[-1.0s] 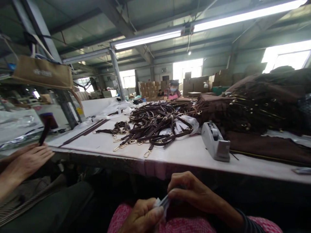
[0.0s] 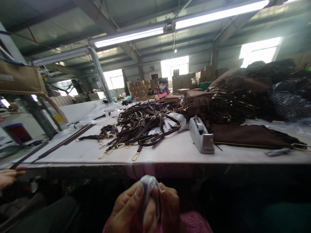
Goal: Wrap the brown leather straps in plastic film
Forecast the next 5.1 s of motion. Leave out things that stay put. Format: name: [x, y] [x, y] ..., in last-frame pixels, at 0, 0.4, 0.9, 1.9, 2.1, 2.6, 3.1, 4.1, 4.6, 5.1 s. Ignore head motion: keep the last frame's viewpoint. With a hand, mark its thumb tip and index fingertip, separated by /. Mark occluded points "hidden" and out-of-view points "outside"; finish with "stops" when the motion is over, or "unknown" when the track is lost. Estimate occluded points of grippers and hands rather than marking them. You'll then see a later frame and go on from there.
film-wrapped leather strap: [148, 188] [148, 176] [150, 188] [160, 186] [159, 174] [153, 138] [161, 133] [171, 149] stops
right hand: [160, 194]/[149, 210] [155, 204]/[151, 221] [159, 172]/[152, 171] [168, 160]/[172, 169] [172, 163]/[164, 163] [159, 162]/[151, 169] [161, 154]/[157, 173] [181, 150]/[174, 149] [179, 153]/[173, 153] [178, 153]/[172, 152]

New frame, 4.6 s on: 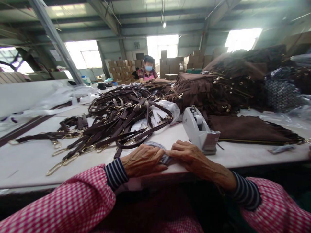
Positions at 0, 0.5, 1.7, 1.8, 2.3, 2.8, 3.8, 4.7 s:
film-wrapped leather strap: [160, 153] [161, 156] [158, 149] [157, 147] [161, 147] [160, 149] [127, 154] [128, 133]
left hand: [166, 168]/[159, 160] [163, 164]/[163, 159] [154, 162]/[160, 157] [156, 160]/[163, 151] [160, 157]/[160, 155] [164, 158]/[161, 162] [121, 146]/[127, 156] [124, 129]/[129, 130]
right hand: [173, 157]/[165, 156] [172, 159]/[164, 157] [163, 161]/[161, 155] [161, 159]/[158, 154] [168, 152]/[167, 150] [167, 157]/[163, 155] [161, 132]/[160, 134] [155, 119]/[160, 120]

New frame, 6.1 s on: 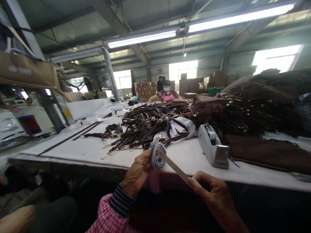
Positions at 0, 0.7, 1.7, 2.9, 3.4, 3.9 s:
film-wrapped leather strap: [157, 155] [170, 154] [177, 156] [173, 152] [174, 151] [176, 155]
white paper band: [175, 168] [178, 162] [183, 157] [179, 157] [180, 163] [182, 168]
left hand: [153, 150]/[157, 148] [173, 147]/[174, 152] [182, 161]/[180, 159] [183, 163]/[183, 164] [182, 161]/[179, 165] [181, 164]/[180, 164]
right hand: [188, 179]/[197, 193] [189, 162]/[186, 158] [186, 161]/[186, 165] [180, 160]/[180, 163] [182, 163]/[175, 162] [183, 175]/[178, 165]

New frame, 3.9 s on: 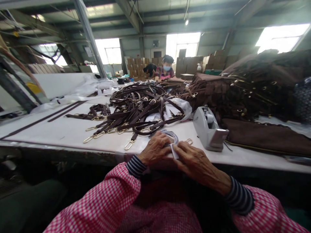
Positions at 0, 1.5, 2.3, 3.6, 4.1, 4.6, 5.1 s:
film-wrapped leather strap: [170, 138] [175, 164] [165, 137] [164, 147] [167, 151] [171, 153] [171, 159]
white paper band: [174, 151] [176, 164] [167, 138] [166, 149] [170, 153] [170, 154] [170, 157]
left hand: [175, 147]/[173, 147] [176, 162]/[175, 172] [165, 136]/[164, 142] [164, 145]/[163, 155] [168, 151]/[167, 159] [171, 153]/[170, 163] [173, 155]/[174, 159]
right hand: [176, 157]/[171, 148] [178, 163]/[178, 177] [221, 126]/[220, 131] [218, 152]/[220, 161] [177, 155]/[185, 165] [174, 155]/[185, 164] [175, 158]/[177, 167]

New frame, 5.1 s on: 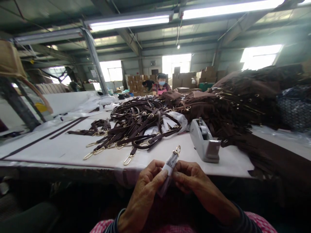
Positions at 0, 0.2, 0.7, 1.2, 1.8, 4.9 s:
film-wrapped leather strap: [168, 172] [168, 172] [165, 174] [162, 168] [177, 173] hidden
white paper band: [167, 170] [167, 171] [165, 173] [162, 170] [175, 176] hidden
left hand: [169, 168]/[171, 172] [171, 169]/[173, 172] [170, 172]/[169, 174] [166, 171]/[163, 174] [177, 179]/[168, 172] [162, 128]/[159, 128]
right hand: [171, 171]/[174, 181] [167, 169]/[168, 180] [161, 169]/[160, 175] [164, 170]/[163, 175] [179, 180]/[171, 183] unknown

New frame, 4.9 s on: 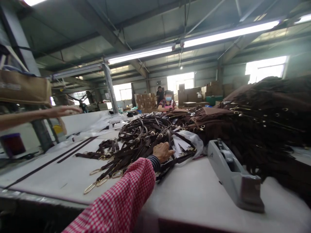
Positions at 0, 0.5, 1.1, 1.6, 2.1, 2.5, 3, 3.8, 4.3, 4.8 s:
plastic film strip: outside outside outside [145, 224] [147, 230] [148, 220] outside outside outside outside
left hand: [174, 151]/[170, 151] [160, 121]/[162, 126] [149, 157]/[149, 155] [151, 203]/[152, 206] [155, 215]/[156, 208] [151, 205]/[150, 213] [155, 194]/[152, 204] outside [163, 223]/outside outside

